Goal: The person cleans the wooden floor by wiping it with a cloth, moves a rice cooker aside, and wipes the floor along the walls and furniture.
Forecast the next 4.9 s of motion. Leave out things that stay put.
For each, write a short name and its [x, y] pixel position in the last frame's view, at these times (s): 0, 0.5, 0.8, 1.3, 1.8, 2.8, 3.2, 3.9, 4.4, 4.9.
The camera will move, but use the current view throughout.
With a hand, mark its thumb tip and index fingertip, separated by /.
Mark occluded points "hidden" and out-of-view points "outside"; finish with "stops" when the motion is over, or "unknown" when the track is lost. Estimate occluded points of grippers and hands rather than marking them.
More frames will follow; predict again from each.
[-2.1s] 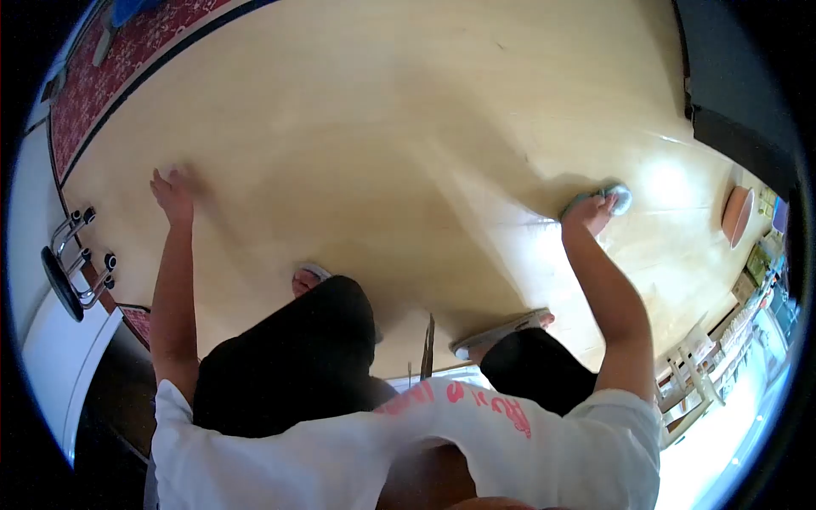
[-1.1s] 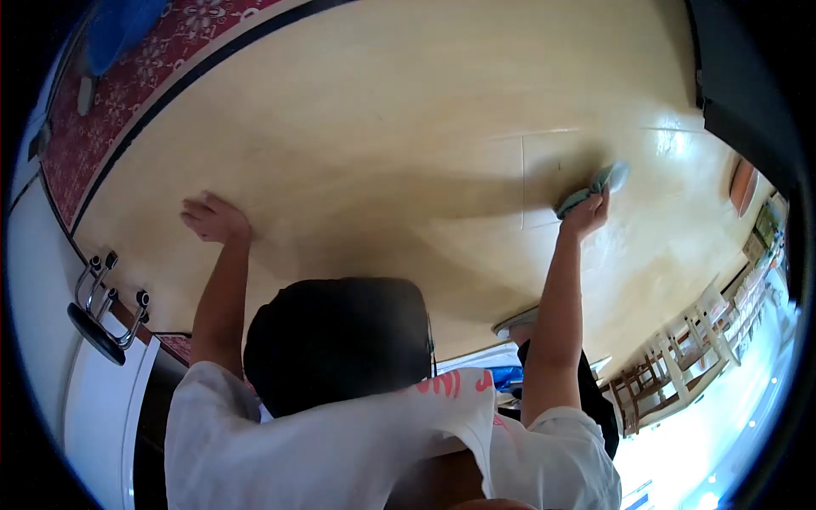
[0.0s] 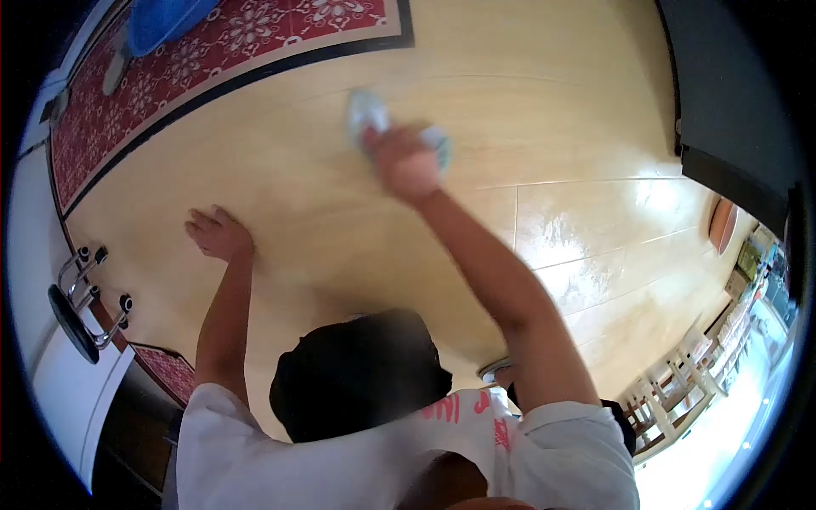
light green cleaning cloth: [393, 130] [515, 178] [317, 146] [390, 84] [240, 98] [213, 109] [268, 41] [317, 56] [366, 47] [369, 38]
left hand: [215, 208]/[191, 211] [216, 207]/[191, 213] [191, 240]/[176, 243] [179, 267]/[166, 273] stops
right hand: [391, 137]/[388, 128] [514, 181]/[523, 160] [308, 166]/[304, 142] [391, 71]/[392, 79] [251, 96]/[252, 95] [206, 128]/[205, 121] [255, 42]/[256, 27] [303, 72]/[306, 65] [343, 60]/[344, 46] [346, 33]/[349, 21]

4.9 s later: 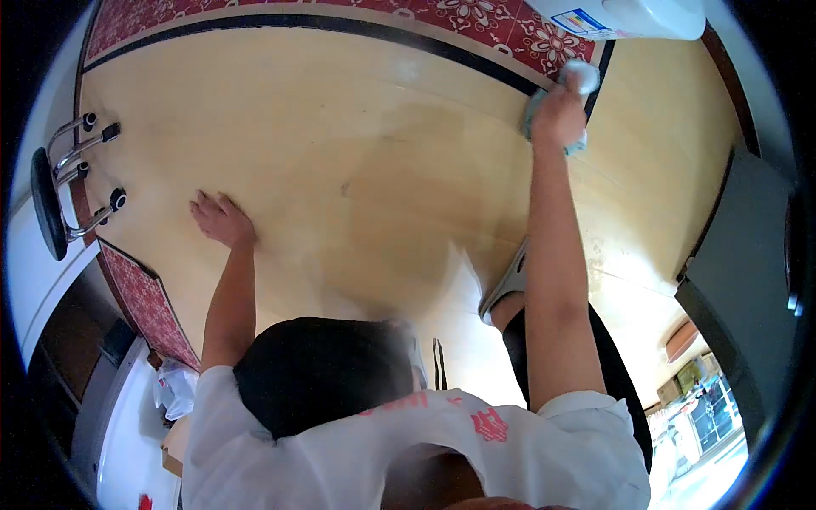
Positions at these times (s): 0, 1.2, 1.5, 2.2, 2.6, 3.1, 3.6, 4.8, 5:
light green cleaning cloth: [562, 99] [585, 123] [444, 121] [570, 125] [433, 126] [547, 146] [555, 97] [356, 38] [450, 14]
right hand: [550, 81]/[552, 69] [579, 114]/[587, 99] [432, 129]/[424, 107] [543, 125]/[561, 101] [413, 127]/[401, 101] [520, 137]/[536, 118] [549, 93]/[558, 74] [365, 39]/[351, 27] outside

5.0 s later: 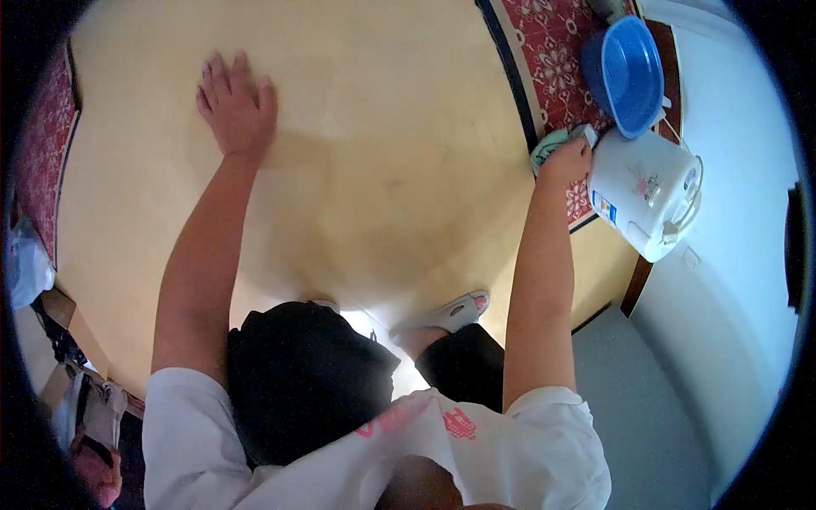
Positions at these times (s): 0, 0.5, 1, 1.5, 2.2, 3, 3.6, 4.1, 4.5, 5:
light green cleaning cloth: [560, 144] [432, 55] [456, 31] [552, 59] [538, 54] [545, 108] [490, 260] [395, 93] [470, 221] [355, 40]
right hand: [578, 137]/[582, 132] [435, 66]/[424, 44] [428, 30]/[426, 8] [562, 40]/[566, 31] [528, 48]/[548, 27] [527, 108]/[542, 90] [494, 264]/[506, 246] [377, 90]/[392, 71] [472, 214]/[487, 194] [335, 31]/[352, 12]

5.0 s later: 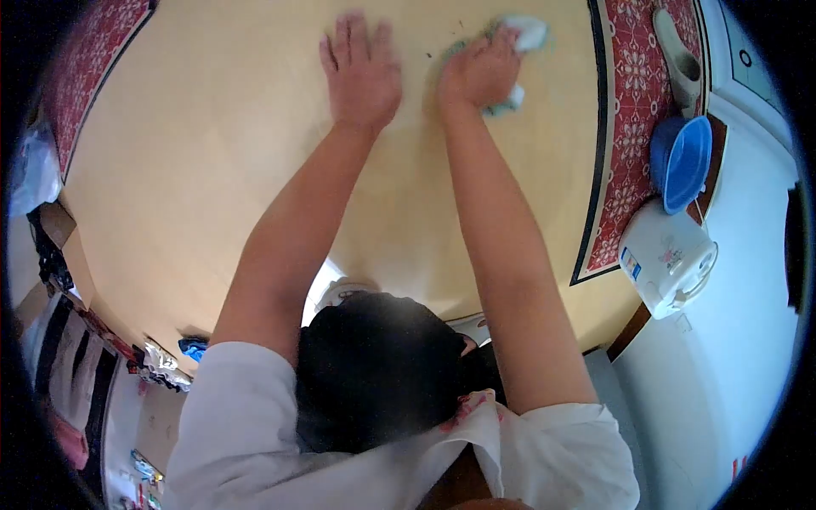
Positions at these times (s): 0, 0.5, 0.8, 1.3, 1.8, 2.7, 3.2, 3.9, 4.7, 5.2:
light green cleaning cloth: [504, 61] [570, 216] [608, 259] [612, 264] [629, 181] [626, 141] [610, 105] [529, 45] [550, 79] [617, 198]
right hand: [491, 46]/[507, 33] [600, 205]/[593, 171] [641, 267]/[641, 219] [635, 276]/[638, 256] [635, 163]/[631, 192] [631, 135]/[635, 134] [607, 116]/[615, 104] [501, 44]/[513, 23] [534, 77]/[554, 68] [621, 181]/[625, 184]

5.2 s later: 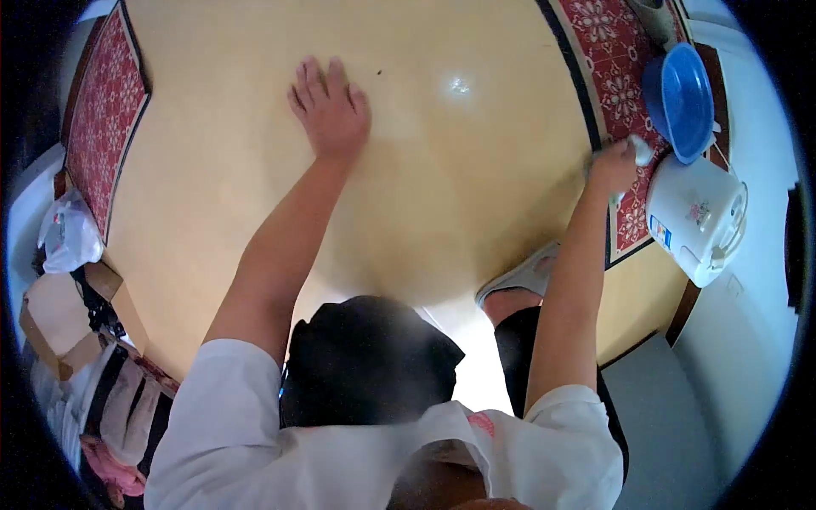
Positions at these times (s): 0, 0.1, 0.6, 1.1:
light green cleaning cloth: [625, 163] [620, 128] [498, 12] [562, 13]
right hand: [623, 143]/[630, 146] [613, 104]/[621, 106] [491, 25]/[493, 6] [535, 10]/outside

